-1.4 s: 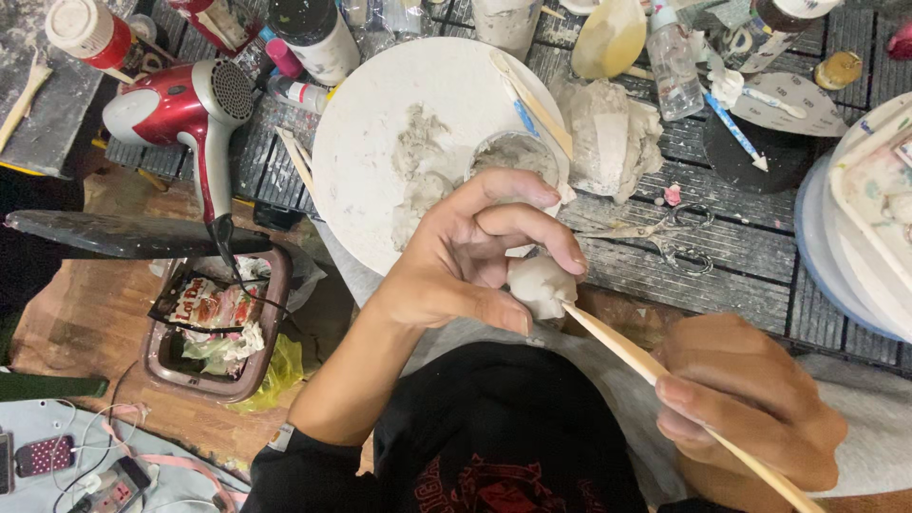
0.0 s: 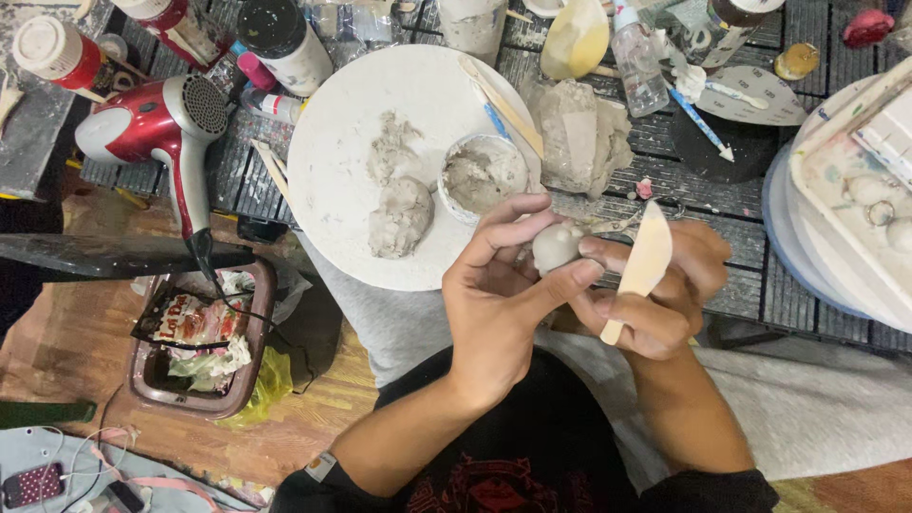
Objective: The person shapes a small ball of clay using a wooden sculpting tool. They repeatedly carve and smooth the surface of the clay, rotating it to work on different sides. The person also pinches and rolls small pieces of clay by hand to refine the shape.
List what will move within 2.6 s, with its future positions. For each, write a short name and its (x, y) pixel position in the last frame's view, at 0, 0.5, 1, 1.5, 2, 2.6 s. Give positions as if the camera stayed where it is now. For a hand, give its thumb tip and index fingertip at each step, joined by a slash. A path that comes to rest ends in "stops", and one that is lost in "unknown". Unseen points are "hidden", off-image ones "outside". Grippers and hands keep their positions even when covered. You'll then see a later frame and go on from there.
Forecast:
small gray clay figure: (557, 248) (583, 285) (546, 285) (514, 254) (519, 265) (522, 276)
long wooden sculpting knife: (638, 274) (676, 328) (668, 379) (717, 305) (690, 301) (699, 299)
left hand: (580, 277)/(550, 222) (547, 293)/(567, 240) (532, 309)/(549, 247) (512, 302)/(506, 216) (518, 311)/(515, 226) (516, 321)/(513, 245)
right hand: (555, 267)/(612, 304) (570, 310)/(629, 341) (563, 321)/(620, 379) (731, 317)/(699, 297) (691, 305)/(662, 290) (706, 302)/(679, 291)

